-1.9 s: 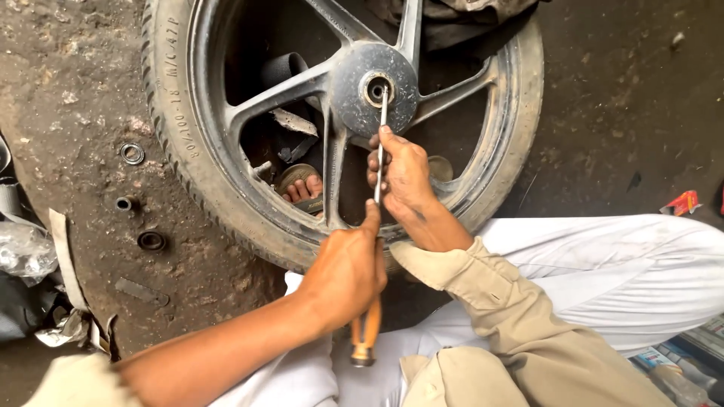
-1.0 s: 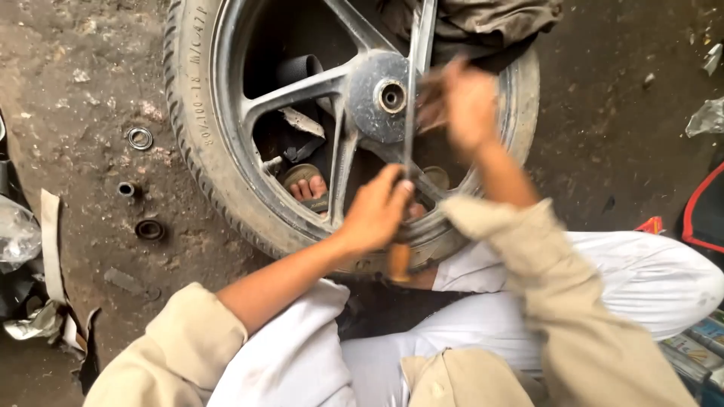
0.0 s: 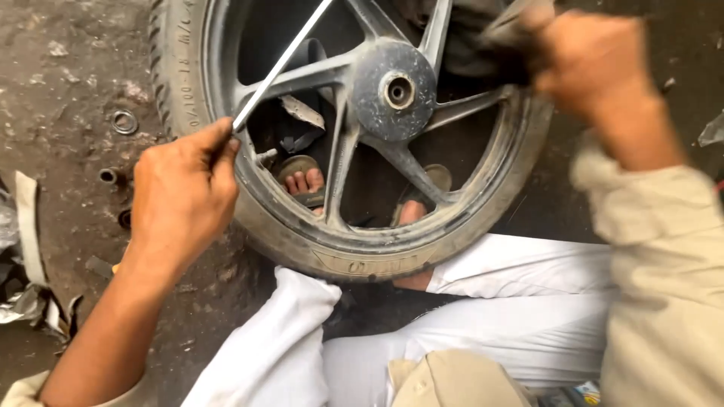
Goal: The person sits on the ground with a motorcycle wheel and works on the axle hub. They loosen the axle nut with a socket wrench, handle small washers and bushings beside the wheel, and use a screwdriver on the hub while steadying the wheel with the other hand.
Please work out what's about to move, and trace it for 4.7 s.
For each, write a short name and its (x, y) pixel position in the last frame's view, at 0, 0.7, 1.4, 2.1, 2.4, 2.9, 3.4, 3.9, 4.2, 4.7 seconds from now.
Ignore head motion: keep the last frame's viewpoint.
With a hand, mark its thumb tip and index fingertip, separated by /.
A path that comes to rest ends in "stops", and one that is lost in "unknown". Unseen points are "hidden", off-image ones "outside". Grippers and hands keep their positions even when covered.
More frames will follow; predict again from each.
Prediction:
long screwdriver with orange handle: (235, 127) (264, 149) (295, 160) (305, 170) (306, 175) (306, 173) (316, 165) (297, 180) (346, 189) (442, 217)
dirty brown rag: (492, 34) (457, 42) (490, 60) stops
left hand: (231, 139)/(231, 118) (258, 158)/(260, 143) (299, 167)/(294, 173) (305, 172)/(313, 141) (301, 184)/(308, 151) (300, 182)/(308, 150) (310, 174)/(309, 145) (293, 207)/(299, 160) (331, 206)/(339, 176) (376, 250)/(376, 213)
right hand: (548, 54)/(541, 41) (522, 15)/(512, 3) (452, 108)/(457, 96) (456, 107)/(459, 96) (454, 109)/(457, 100) (455, 111)/(456, 103) (461, 109)/(462, 100) (413, 122)/(414, 111) (397, 121)/(378, 131) (422, 146)/(422, 124)

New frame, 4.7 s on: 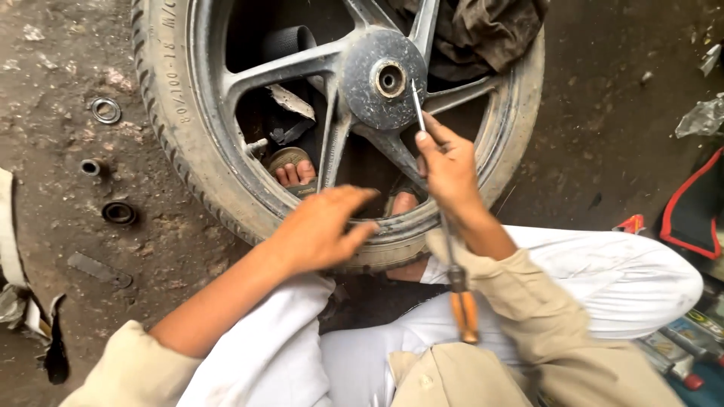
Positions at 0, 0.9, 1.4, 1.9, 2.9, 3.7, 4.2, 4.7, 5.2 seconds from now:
long screwdriver with orange handle: (439, 203) (433, 192) (495, 125) (497, 107) hidden hidden hidden (440, 34) (529, 163)
left hand: (373, 236)/(372, 200) (358, 223)/(348, 206) (358, 221)/(346, 204) (357, 219)/(341, 206) (353, 213)/(341, 210) (356, 220)/(341, 214) (358, 216)/(342, 213) (362, 219)/(347, 213) (371, 206)/(362, 189)
right hand: (418, 132)/(417, 110) (410, 123)/(408, 107) (442, 103)/(427, 81) (433, 95)/(416, 79) (381, 65)/(388, 53) unknown

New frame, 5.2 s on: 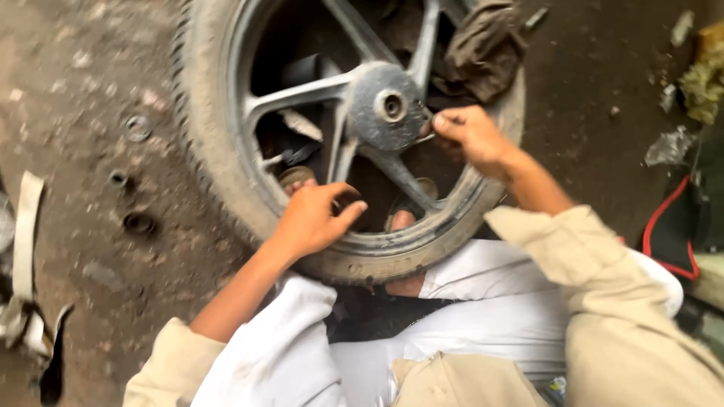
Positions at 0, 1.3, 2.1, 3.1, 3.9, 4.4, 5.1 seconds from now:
long screwdriver with orange handle: (498, 170) (567, 125) (570, 138) (412, 130) (261, 130) (151, 164) (18, 309)
dirty brown rag: (481, 57) (475, 44) outside stops
small metal ring bearing: (137, 128) (137, 128) (137, 128) (137, 128) (137, 128) (137, 128) (70, 95)
left hand: (363, 209)/(355, 196) (466, 61)/(468, 38) (445, 62)/(441, 4) (405, 196)/(403, 177) (334, 186)/(332, 164) (301, 200)/(301, 176) (131, 299)/(123, 305)
right hand: (430, 122)/(422, 135) (487, 77)/(481, 68) (507, 107)/(483, 106) (431, 31)/(424, 29) (403, 65)/(416, 28) (256, 139)/(257, 138) (95, 109)/(76, 85)

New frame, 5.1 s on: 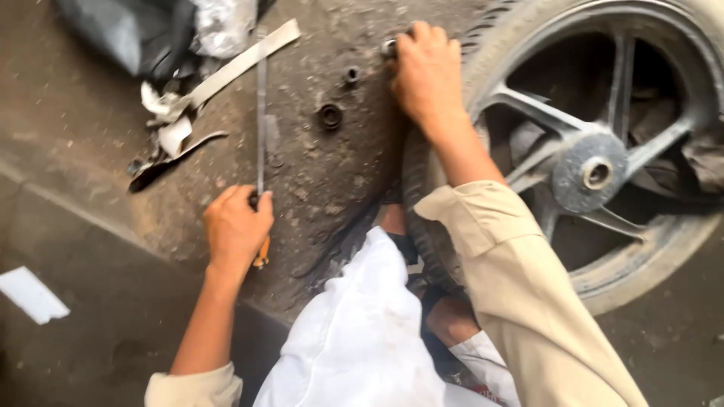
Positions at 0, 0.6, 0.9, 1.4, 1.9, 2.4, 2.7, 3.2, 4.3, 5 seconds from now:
long screwdriver with orange handle: (261, 147) (280, 150) (320, 152) (366, 146) stops
motorcycle wheel with tyre: (586, 167) (586, 167) (586, 167) (586, 167) (586, 167) (615, 187) (707, 183) outside (716, 228) outside
small metal ring bearing: (391, 47) (451, 122) (508, 187) (522, 244) (529, 267) (416, 177) (392, 168) (403, 170) (492, 165) (614, 219)
left hand: (268, 194)/(257, 193) (295, 189)/(267, 161) (340, 187)/(326, 163) (490, 258)/(504, 234) (532, 289)/(556, 269) (423, 194)/(420, 169) (405, 180)/(398, 158) (415, 184)/(405, 159) (490, 182)/(492, 153) (603, 239)/(615, 197)
right hand: (391, 66)/(400, 45) (461, 125)/(460, 118) (522, 199)/(517, 195) (533, 255)/(531, 248) (533, 272)/(530, 261) (454, 297)/(501, 247) (501, 289)/(562, 230) outside (568, 321)/(538, 277) outside

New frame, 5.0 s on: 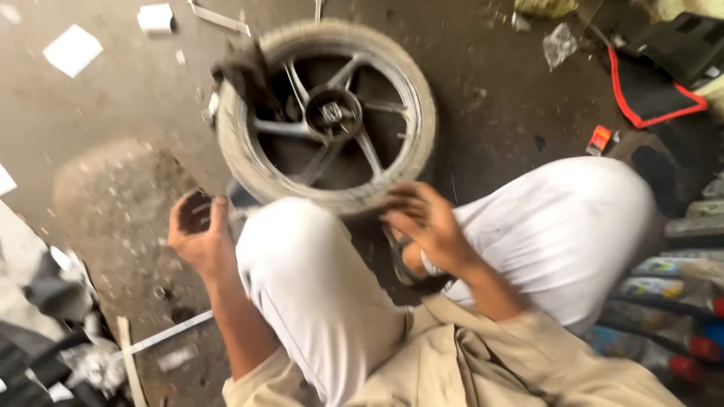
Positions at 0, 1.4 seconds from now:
small metal ring bearing: (204, 200) (122, 320)
left hand: (220, 203)/(200, 197) (134, 291)/(121, 305)
right hand: (392, 223)/(391, 199) (523, 191)/(530, 170)

